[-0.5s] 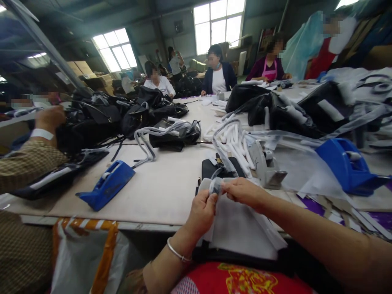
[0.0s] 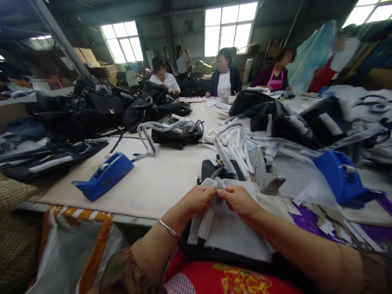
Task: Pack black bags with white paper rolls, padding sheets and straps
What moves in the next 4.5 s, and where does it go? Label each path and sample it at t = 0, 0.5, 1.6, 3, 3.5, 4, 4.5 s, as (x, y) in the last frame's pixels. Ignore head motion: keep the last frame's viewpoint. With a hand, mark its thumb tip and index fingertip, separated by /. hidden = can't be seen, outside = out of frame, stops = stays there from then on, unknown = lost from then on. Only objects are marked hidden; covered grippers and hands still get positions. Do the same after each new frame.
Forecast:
coiled strap with white padding roll: (214, 194) (215, 195) (213, 216) (213, 216) (215, 215) (215, 209) (213, 211)
left hand: (219, 185)/(216, 201) (225, 191)/(216, 202) (213, 209)/(209, 217) unknown
right hand: (217, 189)/(225, 196) (224, 207)/(224, 209) (224, 234)/(210, 223) (216, 207)/(215, 206) (217, 207)/(216, 206) (218, 207)/(217, 207) (222, 210)/(221, 200)

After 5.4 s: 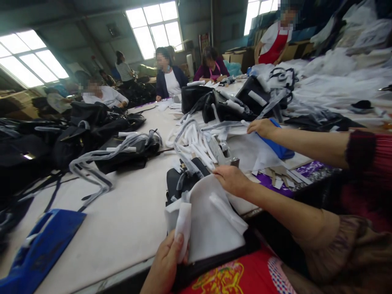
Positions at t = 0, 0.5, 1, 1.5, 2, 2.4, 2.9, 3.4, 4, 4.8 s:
coiled strap with white padding roll: (183, 229) (180, 230) (175, 236) stops
brown cardboard strip: hidden hidden hidden (209, 162) (207, 158) (213, 167) (207, 159) hidden hidden (222, 182)
left hand: (182, 233)/(188, 250) (180, 236)/(188, 249) (173, 243)/(183, 251) (177, 240)/(185, 248) stops

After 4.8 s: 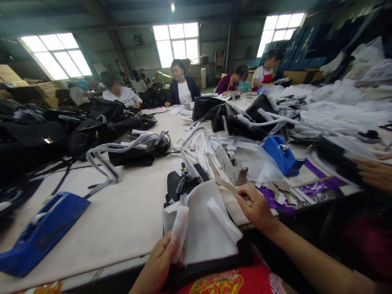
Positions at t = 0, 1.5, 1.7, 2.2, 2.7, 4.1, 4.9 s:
coiled strap with white padding roll: (179, 230) (181, 229) (180, 228) (180, 227) (177, 231) (174, 228) (172, 225)
white-faced paper strip: hidden (217, 176) (220, 181) (220, 175) outside (217, 267) (194, 227)
brown cardboard strip: (228, 186) (220, 179) (233, 200) stops
left hand: (179, 235)/(185, 246) (181, 234)/(186, 245) (181, 234)/(185, 245) (178, 233)/(184, 244) (175, 236)/(181, 244) (173, 234)/(181, 243) (170, 231)/(180, 238)
right hand: (239, 195)/(239, 194) (229, 191)/(228, 194) (230, 190)/(230, 193) (228, 184)/(222, 182) outside (188, 257)/(188, 255) (198, 226)/(192, 226)

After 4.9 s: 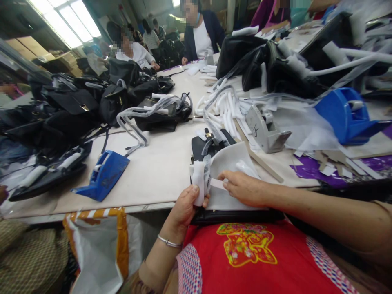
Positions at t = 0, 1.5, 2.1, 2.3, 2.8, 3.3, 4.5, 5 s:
coiled strap with white padding roll: (200, 181) (201, 186) (206, 187) (204, 186) (206, 186) (201, 190) (203, 190) (204, 190)
white-faced paper strip: (220, 185) (216, 208) (214, 196) (210, 196) (216, 199) (200, 191) (202, 195) (203, 194)
left hand: (198, 186)/(207, 192) (204, 192)/(206, 201) (206, 193)/(208, 199) (205, 191)/(209, 196) (206, 191)/(208, 199) (210, 198)/(209, 198) (210, 195)/(210, 199) (208, 196)/(210, 201)
right hand: (225, 185)/(218, 184) (201, 191)/(203, 192) (212, 191)/(217, 197) (209, 191)/(212, 196) (227, 209)/(217, 209) (205, 189)/(203, 196) (206, 195)/(211, 195) (212, 198)/(213, 198)

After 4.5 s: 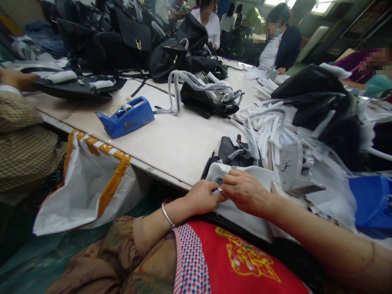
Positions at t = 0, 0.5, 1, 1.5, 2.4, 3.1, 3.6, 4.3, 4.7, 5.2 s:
coiled strap with white padding roll: (220, 187) (222, 188) (226, 188) (229, 188) (227, 187) (223, 185) (224, 186) (225, 184) (225, 183) (228, 187)
white-faced paper strip: (217, 191) (219, 191) (226, 188) (228, 188) (226, 189) (222, 187) (223, 187) (225, 186) (226, 187) (231, 191)
left hand: (226, 196)/(221, 199) (227, 195)/(222, 200) (232, 192)/(228, 194) (235, 193)/(228, 195) (224, 193)/(223, 193) (221, 192)/(218, 190) (220, 191)/(219, 189) (226, 188)/(226, 193) (235, 199)/(228, 193) (231, 196)/(230, 187)
right hand: (223, 193)/(227, 196) (228, 200)/(226, 200) (346, 172)/(339, 171) (336, 187)/(333, 190) (230, 196)/(230, 207) (223, 185)/(227, 197) (222, 195)/(224, 197) (230, 196)/(226, 193) (234, 194)/(230, 198) (262, 210)/(251, 203)

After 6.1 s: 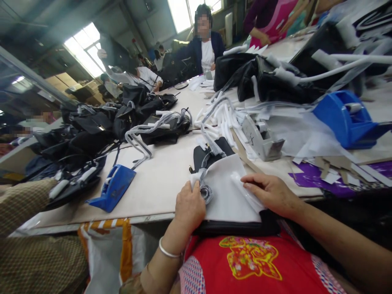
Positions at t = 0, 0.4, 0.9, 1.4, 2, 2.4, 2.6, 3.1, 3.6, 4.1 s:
long strap in white sleeve: (205, 133) (205, 133) (205, 133) (204, 134) (208, 133) (212, 142) (212, 154) (231, 134) (279, 114) (246, 175)
left hand: (197, 196)/(198, 181) (191, 180)/(192, 169) (195, 173)/(195, 176) (190, 172)/(188, 172) (203, 182)/(206, 178) (205, 150)/(206, 152) (211, 135)/(214, 147) (227, 158)/(227, 164) (192, 137)/(195, 140) (227, 153)/(240, 175)
right hand: (246, 185)/(240, 182) (235, 175)/(228, 176) (208, 172)/(211, 171) (214, 166)/(212, 164) (213, 149)/(219, 150) (216, 157)/(222, 160) (216, 164)/(215, 166) (239, 99)/(220, 107) (372, 82)/(341, 87) (222, 156)/(213, 150)

